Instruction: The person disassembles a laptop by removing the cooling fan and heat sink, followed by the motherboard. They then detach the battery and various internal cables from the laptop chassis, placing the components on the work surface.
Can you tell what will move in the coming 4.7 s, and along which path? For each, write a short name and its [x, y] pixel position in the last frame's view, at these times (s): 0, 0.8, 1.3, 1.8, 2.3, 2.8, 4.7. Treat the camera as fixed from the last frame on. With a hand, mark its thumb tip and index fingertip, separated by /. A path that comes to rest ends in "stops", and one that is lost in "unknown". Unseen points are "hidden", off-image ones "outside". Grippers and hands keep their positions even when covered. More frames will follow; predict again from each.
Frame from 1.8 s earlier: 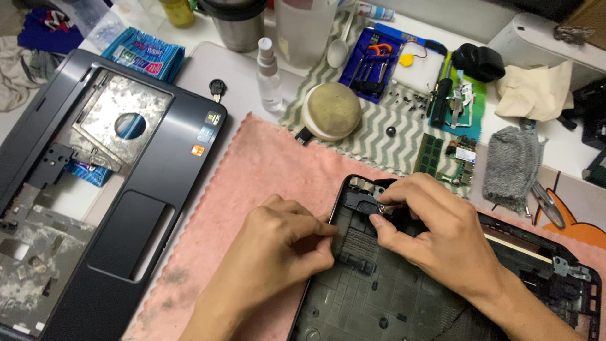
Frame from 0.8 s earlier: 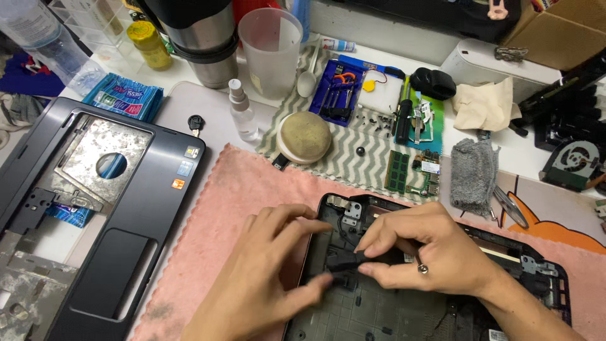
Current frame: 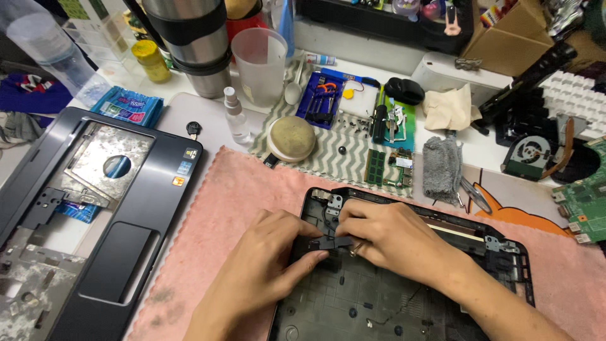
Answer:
black laptop speaker with wire: [327, 243] [334, 236] [340, 228] [369, 234] hidden hidden [387, 249]
small metal precision screwdriver: [353, 251] [378, 241] [380, 236] [399, 250] [374, 256] [356, 223] hidden
left hand: [324, 257]/[319, 240] [316, 263]/[318, 247] [316, 262]/[318, 249] [321, 253]/[315, 230] [323, 249]/[325, 226] [323, 249]/[319, 241] [376, 264]/[371, 249]
right hand: [354, 239]/[341, 237] [355, 233]/[356, 233] [366, 229]/[362, 229] [375, 250]/[369, 227] [378, 236]/[354, 230] [347, 217]/[338, 211] outside

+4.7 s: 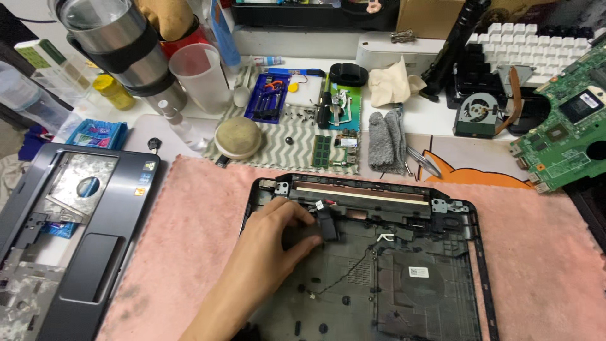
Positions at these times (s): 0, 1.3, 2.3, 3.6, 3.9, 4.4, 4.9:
black laptop speaker with wire: [327, 225] [349, 238] [404, 236] [336, 208] [336, 200] [332, 239] [328, 217]
small metal precision screwdriver: hidden [355, 256] [422, 251] [420, 238] [460, 216] [456, 220] [451, 217]
left hand: [318, 240]/[311, 227] [308, 222]/[305, 207] [297, 210]/[324, 187] [342, 226]/[342, 237] [337, 214]/[346, 239] [329, 229]/[336, 224] [324, 210]/[322, 212]
right hand: [495, 301]/[502, 316] [335, 249]/[337, 222] [394, 255]/[394, 233] [385, 222]/[376, 188] [448, 210]/[426, 186] [475, 234]/[442, 200] [463, 237]/[462, 226]

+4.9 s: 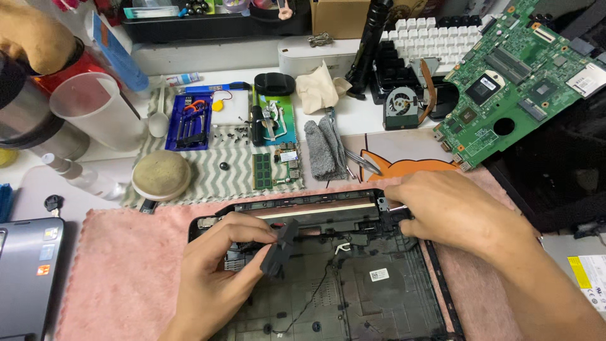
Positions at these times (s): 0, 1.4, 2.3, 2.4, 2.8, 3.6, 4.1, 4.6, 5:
black laptop speaker with wire: [279, 248] [285, 240] [275, 229] [276, 229] [274, 230] [268, 235] [273, 236] [303, 249] [311, 264]
small metal precision screwdriver: [398, 208] [378, 220] [396, 225] [400, 226] [421, 223] [423, 230] [418, 222] [414, 229] [417, 224]
left hand: [273, 242]/[272, 244] [274, 241]/[272, 243] [267, 233]/[265, 234] [267, 233]/[265, 234] [267, 234]/[264, 234] [268, 235]/[264, 236] [271, 233]/[265, 237] [294, 254]/[289, 251] [300, 270]/[298, 262]
right hand: [412, 226]/[409, 215] [413, 221]/[402, 216] [412, 232]/[411, 222] [409, 242]/[399, 218] [426, 229]/[396, 207] [408, 233]/[406, 216] [403, 235]/[407, 214] [409, 234]/[398, 217] [407, 232]/[401, 215]

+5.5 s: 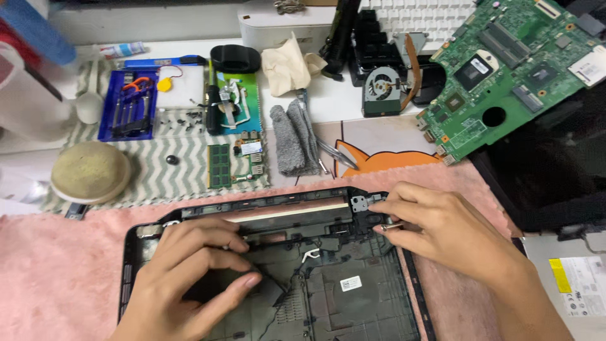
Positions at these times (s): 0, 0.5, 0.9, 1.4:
left hand: [256, 279]/[244, 271] [213, 257]/[233, 215] [267, 277]/[276, 251] [373, 244]/[364, 214]
right hand: [381, 234]/[372, 214] [390, 243]/[379, 220] [382, 239]/[376, 217] [384, 237]/[372, 216]

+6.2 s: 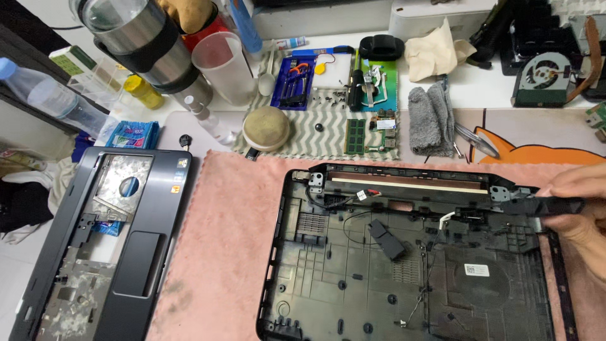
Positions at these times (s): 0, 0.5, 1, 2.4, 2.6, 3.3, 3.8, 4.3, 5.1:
black laptop speaker with wire: [544, 206] [540, 222] [589, 244] [514, 202] [489, 233] [506, 250] [506, 250] [506, 250] hidden
small metal precision screwdriver: hidden outside outside outside [585, 256] [535, 304] [539, 322] [538, 336] [551, 303]
right hand: [548, 212]/[553, 190] [547, 226]/[557, 207] outside/[601, 223] [522, 219]/[519, 190] [496, 238]/[489, 216] [451, 274]/[433, 254] [460, 277]/[450, 260] [456, 284]/[450, 275] [466, 272]/[449, 268]

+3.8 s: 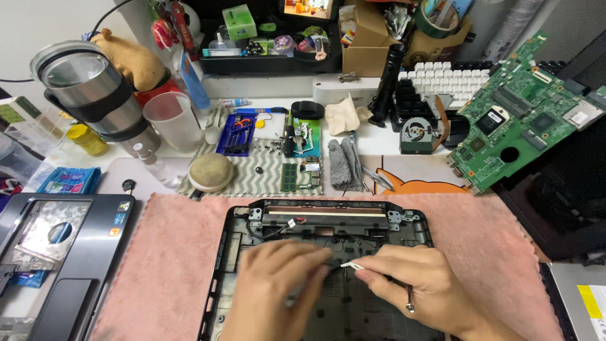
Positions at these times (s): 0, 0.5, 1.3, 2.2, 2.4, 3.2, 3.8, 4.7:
black laptop speaker with wire: [322, 265] [322, 265] [322, 265] [349, 272] [356, 273] [348, 273] [311, 242] [252, 194]
black laptop speaker with wire: [375, 242] [375, 242] hidden hidden hidden [341, 252] [326, 218] [247, 108]
small metal precision screwdriver: [410, 298] [410, 308] [415, 282] [407, 293] [406, 296] [421, 279] [430, 294] [422, 254]
left hand: [325, 269]/[333, 254] [353, 277]/[349, 270] [329, 259]/[330, 247] [340, 274]/[319, 299] [349, 293]/[342, 237] [316, 274]/[357, 210] [348, 226]/[370, 191] [263, 109]/[289, 102]
right hand: [361, 275]/[353, 262] [359, 280]/[354, 274] [363, 270]/[353, 269] [355, 291]/[348, 266] [357, 293]/[340, 254] [369, 273]/[354, 247] [368, 291]/[353, 276] [375, 246]/[367, 241]

